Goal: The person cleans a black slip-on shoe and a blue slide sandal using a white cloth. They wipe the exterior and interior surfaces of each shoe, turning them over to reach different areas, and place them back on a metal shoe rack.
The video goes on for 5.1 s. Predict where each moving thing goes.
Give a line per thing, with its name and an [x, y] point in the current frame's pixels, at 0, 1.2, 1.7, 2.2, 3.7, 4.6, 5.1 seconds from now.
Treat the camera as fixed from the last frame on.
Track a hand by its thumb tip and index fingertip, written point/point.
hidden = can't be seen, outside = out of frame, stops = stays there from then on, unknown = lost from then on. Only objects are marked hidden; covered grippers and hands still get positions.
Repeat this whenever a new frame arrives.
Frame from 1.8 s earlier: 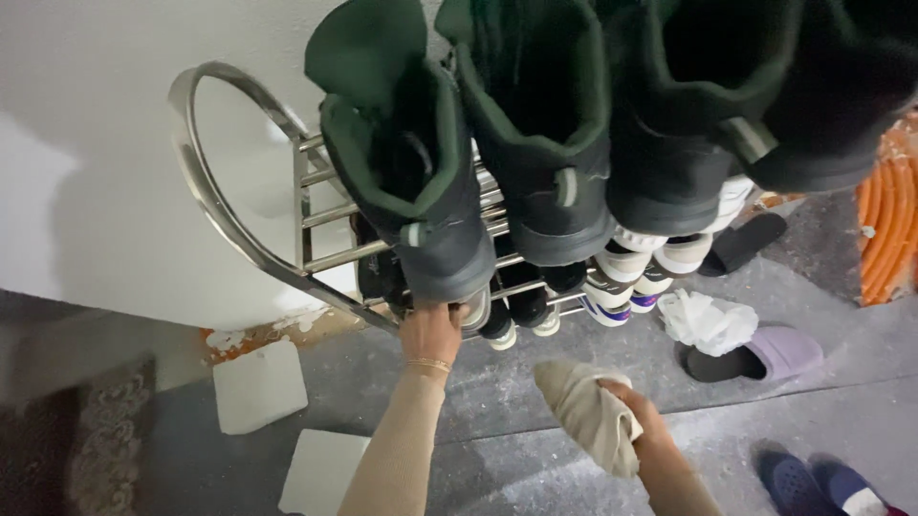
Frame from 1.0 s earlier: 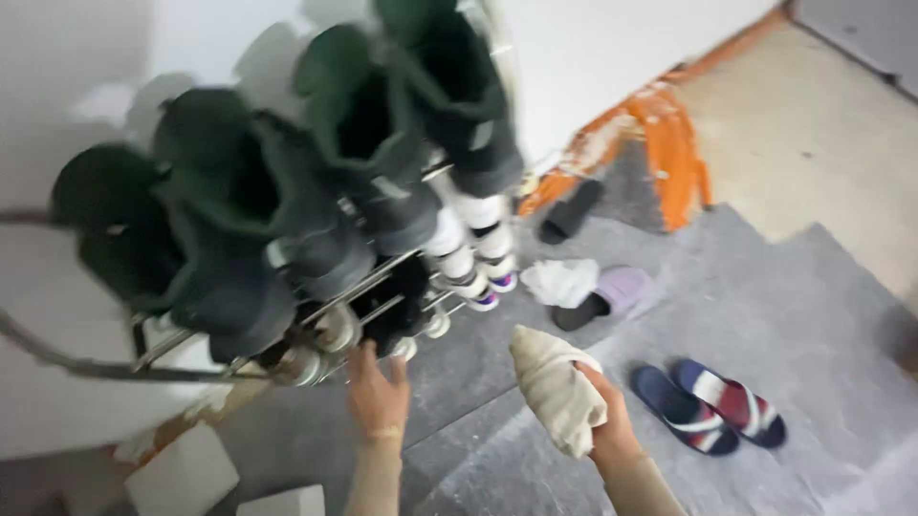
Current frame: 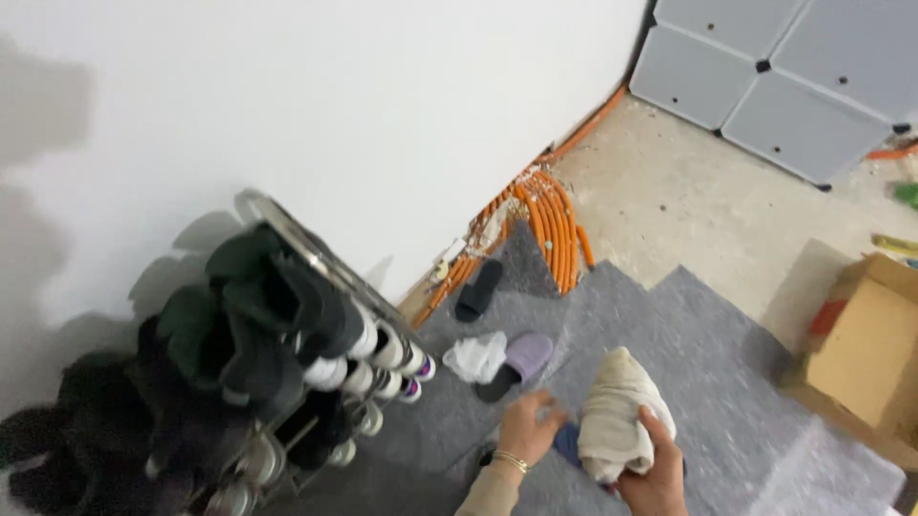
black slide sandal: [479, 290] [476, 287] [504, 283] [565, 244] [668, 286] [672, 307] [672, 287]
white cloth: [620, 416] hidden hidden [662, 304] [878, 424] outside outside
left hand: [566, 414]/[554, 405] [464, 320]/[467, 304] [487, 285]/[489, 282] [561, 253]/[564, 244] [760, 292]/[682, 313] [787, 317]/[708, 332] [801, 298]/[721, 314]

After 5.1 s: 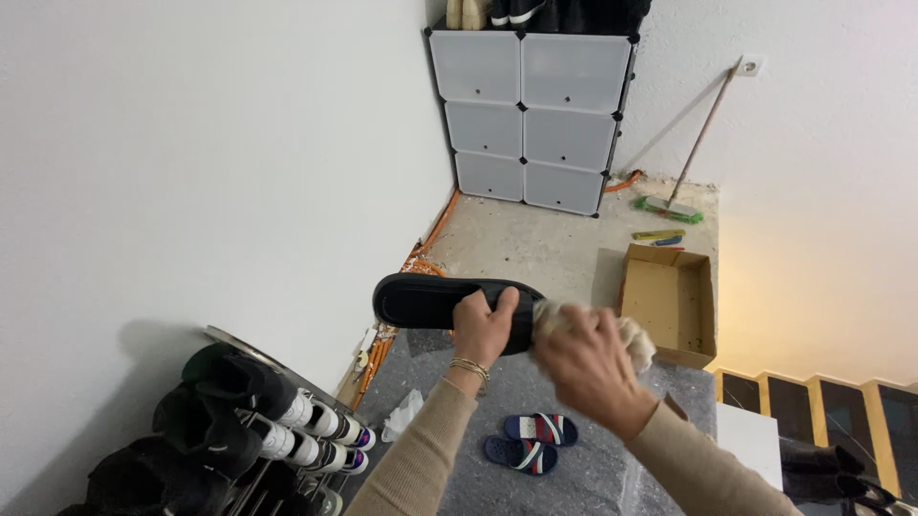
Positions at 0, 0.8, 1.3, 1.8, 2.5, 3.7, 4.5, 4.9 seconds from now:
black slide sandal: [462, 308] [459, 307] [465, 312] [469, 307] [470, 306] [480, 305] [475, 304] [484, 301]
white cloth: [595, 330] [592, 337] [601, 324] [600, 319] [613, 334] [544, 299] [536, 291] [553, 286]
left hand: [516, 289]/[495, 314] [506, 288]/[484, 319] [511, 294]/[485, 321] [521, 297]/[492, 323] [493, 283]/[475, 323] [548, 341]/[542, 320] [538, 330]/[539, 316] [543, 335]/[545, 325]
right hand: [558, 358]/[535, 348] [556, 372]/[534, 353] [570, 350]/[551, 322] [566, 353]/[545, 325] [584, 364]/[556, 344] [551, 333]/[538, 306] [541, 323]/[529, 300] [554, 321]/[550, 295]

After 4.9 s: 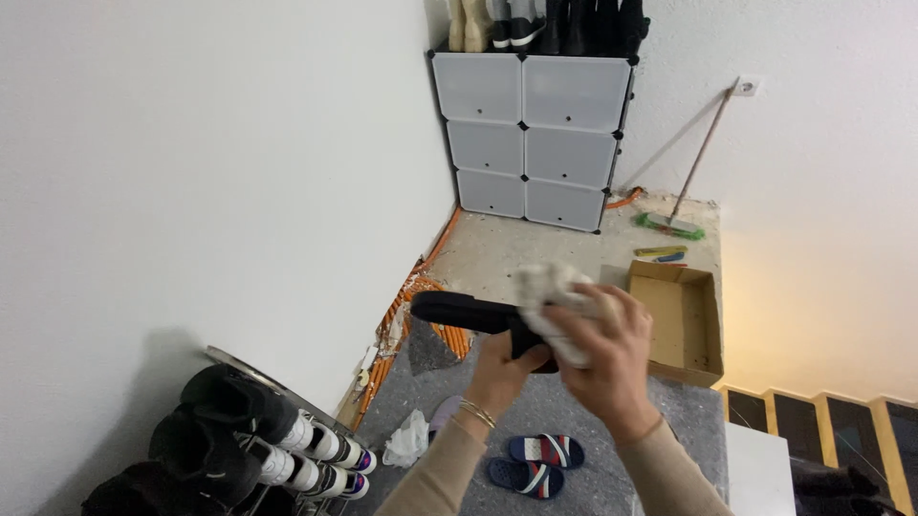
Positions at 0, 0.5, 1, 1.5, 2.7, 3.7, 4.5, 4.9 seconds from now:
black slide sandal: [485, 317] [495, 335] [489, 333] [483, 345] [512, 320] [539, 293] [515, 286] [500, 287]
white cloth: [554, 302] [581, 306] [591, 320] [568, 296] [580, 293] [567, 313] [526, 317] [490, 330]
left hand: [545, 351]/[546, 340] [540, 344]/[544, 337] [473, 312]/[518, 305] [482, 325]/[538, 315] [488, 295]/[560, 293] [500, 286]/[574, 288] [458, 287]/[537, 284] [428, 291]/[508, 296]
right hand: [555, 338]/[550, 312] [575, 346]/[574, 316] [581, 351]/[590, 326] [563, 339]/[551, 301] [573, 327]/[573, 298] [566, 349]/[567, 322] [528, 350]/[522, 327] [505, 378]/[484, 350]

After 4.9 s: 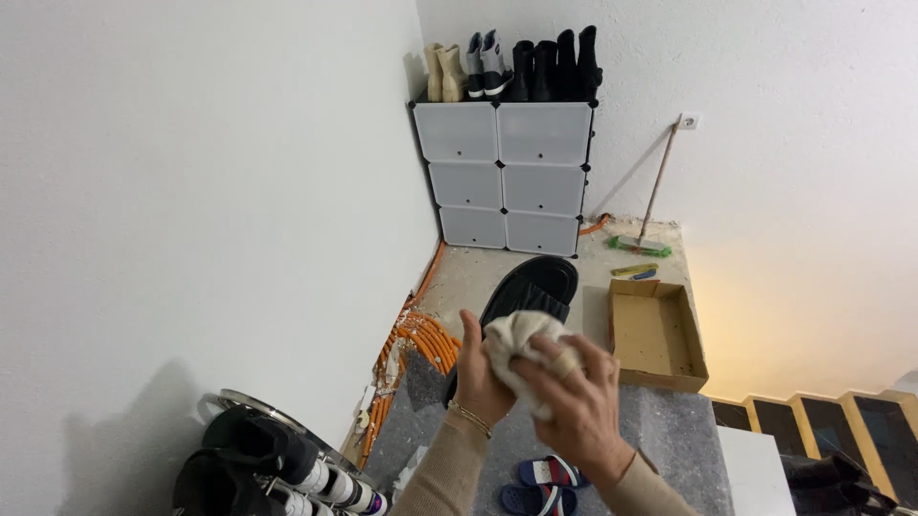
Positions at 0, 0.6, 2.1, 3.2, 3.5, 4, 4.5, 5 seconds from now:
black slide sandal: [522, 308] [507, 311] [496, 296] [498, 302] [494, 293] [479, 281] [481, 277] [472, 309]
white cloth: [519, 348] [553, 296] [547, 332] [562, 321] [544, 368] [537, 370] [534, 380] [583, 280]
left hand: [456, 318]/[530, 316] [447, 316]/[517, 299] [469, 294]/[491, 288] [470, 300]/[491, 298] [463, 292]/[481, 287] [454, 291]/[467, 278] [454, 290]/[471, 278] [513, 310]/[489, 339]
right hand: [538, 393]/[517, 367] [550, 325]/[552, 302] [553, 338]/[547, 314] [567, 307]/[557, 290] [541, 359]/[530, 350] [530, 359]/[525, 343] [522, 377]/[522, 355] [573, 312]/[566, 260]

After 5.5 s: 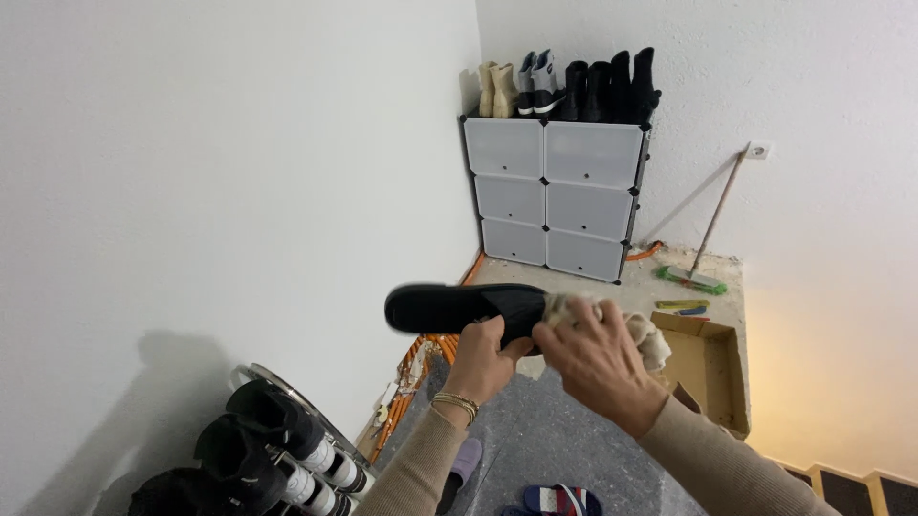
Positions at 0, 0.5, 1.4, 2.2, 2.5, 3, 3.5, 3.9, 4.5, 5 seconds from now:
black slide sandal: [473, 310] [485, 317] [507, 350] [473, 343] [493, 345] [513, 359] [510, 397] [504, 379] [496, 339] [492, 337]
white cloth: [610, 327] [602, 315] [560, 347] [563, 379] [569, 396] [606, 364] [589, 341] [584, 322] [541, 365] [538, 372]
left hand: [533, 337]/[505, 351] [536, 354]/[523, 340] [533, 417]/[520, 411] [509, 357]/[473, 367] [501, 339]/[473, 367] [462, 325]/[463, 354] [498, 342]/[497, 347] [473, 320]/[474, 334] [460, 322]/[473, 332] [456, 329]/[466, 337]
right hand: [574, 341]/[545, 330] [607, 336]/[593, 299] [554, 359]/[541, 329] [555, 383]/[558, 351] [578, 354]/[578, 345] [592, 333]/[593, 321] [541, 321]/[537, 308] [571, 317]/[577, 295] [516, 378]/[531, 345] [530, 378]/[529, 342]

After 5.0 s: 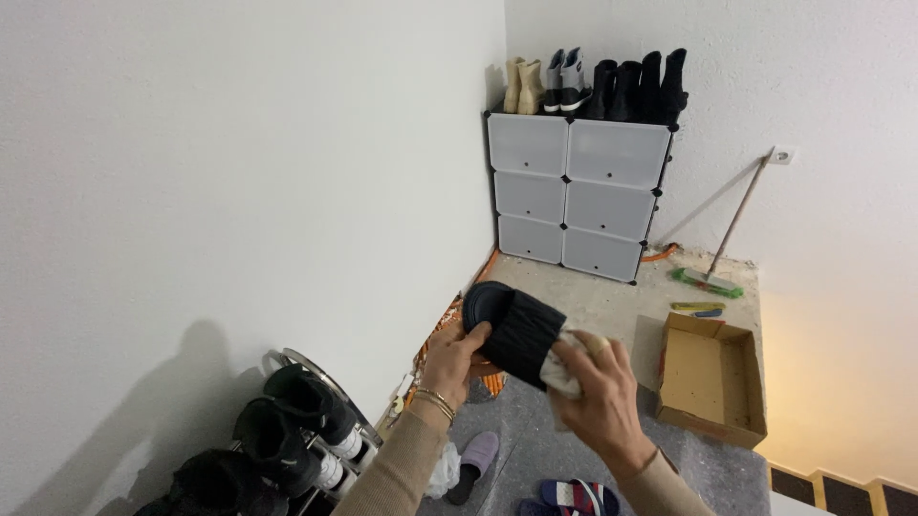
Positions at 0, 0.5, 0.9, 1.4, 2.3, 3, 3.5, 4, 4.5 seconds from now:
black slide sandal: [519, 334] [520, 330] [512, 319] [526, 316] [535, 311] [516, 303] [514, 295] [500, 299] [505, 312]
white cloth: [568, 370] [575, 361] [572, 353] [573, 350] [583, 340] [563, 341] [570, 314] [548, 325] [556, 325]
left hand: [484, 325]/[493, 334] [486, 328]/[493, 331] [476, 321]/[486, 321] [489, 315]/[498, 314] [500, 316]/[509, 320] [480, 304]/[491, 306] [470, 301]/[481, 301] [452, 306]/[462, 305] [458, 321]/[467, 317]
right hand: [559, 376]/[560, 339] [566, 364]/[568, 349] [563, 371]/[563, 351] [565, 361]/[571, 349] [569, 339]/[587, 327] [560, 349]/[571, 343] [559, 332]/[578, 330] [555, 344]/[569, 351] [557, 341]/[576, 342]

